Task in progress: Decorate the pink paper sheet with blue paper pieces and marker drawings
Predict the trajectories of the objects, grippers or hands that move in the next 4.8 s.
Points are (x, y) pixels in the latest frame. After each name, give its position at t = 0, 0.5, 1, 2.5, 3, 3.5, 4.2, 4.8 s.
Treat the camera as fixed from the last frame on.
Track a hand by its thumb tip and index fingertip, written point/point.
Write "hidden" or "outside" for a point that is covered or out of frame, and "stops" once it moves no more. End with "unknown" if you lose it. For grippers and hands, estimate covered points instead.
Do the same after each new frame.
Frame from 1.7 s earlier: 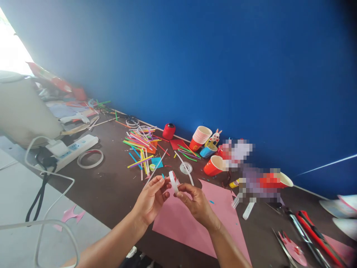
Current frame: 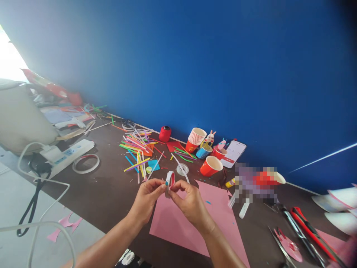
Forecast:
white double-sided tape roll: (170, 181) (168, 182) (167, 196) (179, 195) (174, 192) (173, 189) (173, 189) (175, 191)
black-handled scissors: (283, 251) (283, 251) (283, 251) (291, 266) (251, 251) (203, 233) (187, 223) (187, 224)
small blue paper piece: (167, 184) hidden hidden (174, 181) hidden hidden hidden hidden
left hand: (167, 185)/(168, 186) (169, 195)/(174, 195) (163, 179)/(164, 179) (174, 184)/(173, 184) (169, 188)/(170, 188) (168, 191)/(170, 189) (167, 192)/(169, 191) (168, 193)/(171, 193)
right hand: (170, 188)/(171, 191) (174, 186)/(172, 190) (174, 186)/(173, 190) outside unknown

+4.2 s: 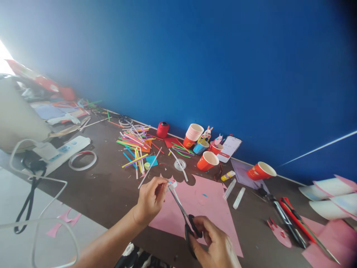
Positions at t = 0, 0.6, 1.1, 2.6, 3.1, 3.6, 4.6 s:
white double-sided tape roll: (171, 183) (173, 185) (171, 185) (150, 179) stops
black-handled scissors: (185, 215) (186, 216) (186, 216) (179, 208) (174, 212) (167, 205) (179, 201)
small blue paper piece: hidden hidden hidden (179, 202) (172, 203) (172, 200) hidden
left hand: (165, 187)/(167, 185) (167, 187)/(169, 187) (166, 187)/(168, 186) (179, 203)/(178, 204) (172, 205)/(172, 207) (171, 200)/(170, 202) (170, 204)/(176, 205)
right hand: (192, 233)/(192, 226) (186, 226)/(189, 231) (183, 223)/(189, 230) (175, 223)/(178, 219) (183, 189)/(180, 193) (183, 190)/(184, 195) (186, 205)/(179, 203)

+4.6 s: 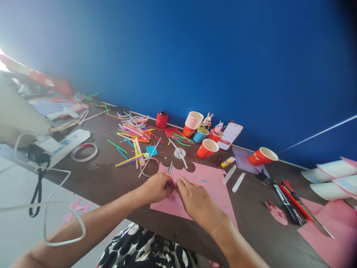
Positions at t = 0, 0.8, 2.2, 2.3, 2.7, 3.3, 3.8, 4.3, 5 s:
left hand: (169, 188)/(175, 189) (169, 190)/(174, 191) (199, 170)/(199, 174) (198, 170)/(199, 174) (196, 171)/(195, 174) (195, 173)/(194, 175) (196, 170)/(197, 173) (194, 174)/(195, 176) (197, 172)/(197, 174)
right hand: (184, 189)/(178, 188) (184, 190)/(179, 192) (201, 170)/(202, 171) (199, 169)/(200, 172) (198, 170)/(200, 175) (197, 173)/(199, 177) (197, 173)/(198, 175) (197, 175)/(199, 179) (198, 174)/(199, 177)

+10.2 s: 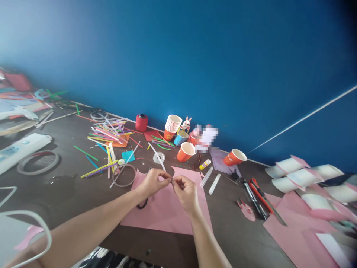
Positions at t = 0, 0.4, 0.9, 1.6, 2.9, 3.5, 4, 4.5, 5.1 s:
left hand: (170, 179)/(172, 181) (169, 179)/(173, 179) (169, 179)/(172, 180) (169, 175)/(170, 177) (172, 178)/(170, 178) (172, 174)/(167, 175) (174, 177)/(169, 178) stops
right hand: (172, 180)/(172, 184) (173, 180)/(173, 184) (173, 180)/(173, 184) (176, 179)/(177, 183) (175, 177)/(176, 181) (176, 176)/(175, 178) (175, 178)/(174, 181) (175, 180)/(177, 183) (174, 180)/(175, 178)

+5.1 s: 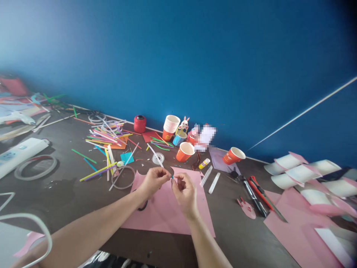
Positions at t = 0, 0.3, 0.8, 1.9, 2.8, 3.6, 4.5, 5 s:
small blue paper piece: (172, 176) (172, 176) (172, 176) (173, 177) (176, 177) (178, 183) stops
left hand: (172, 174)/(170, 178) (173, 174)/(170, 178) (173, 174)/(170, 178) (173, 175)/(171, 179) (170, 174)/(169, 178) (179, 216)/(183, 201) (179, 220)/(180, 202) (180, 220)/(180, 203)
right hand: (174, 180)/(174, 178) (174, 180)/(174, 177) (175, 180)/(175, 177) (174, 179)/(175, 178) (179, 178)/(181, 182) (179, 183)/(182, 188) (179, 185)/(180, 190) (179, 185)/(180, 190)

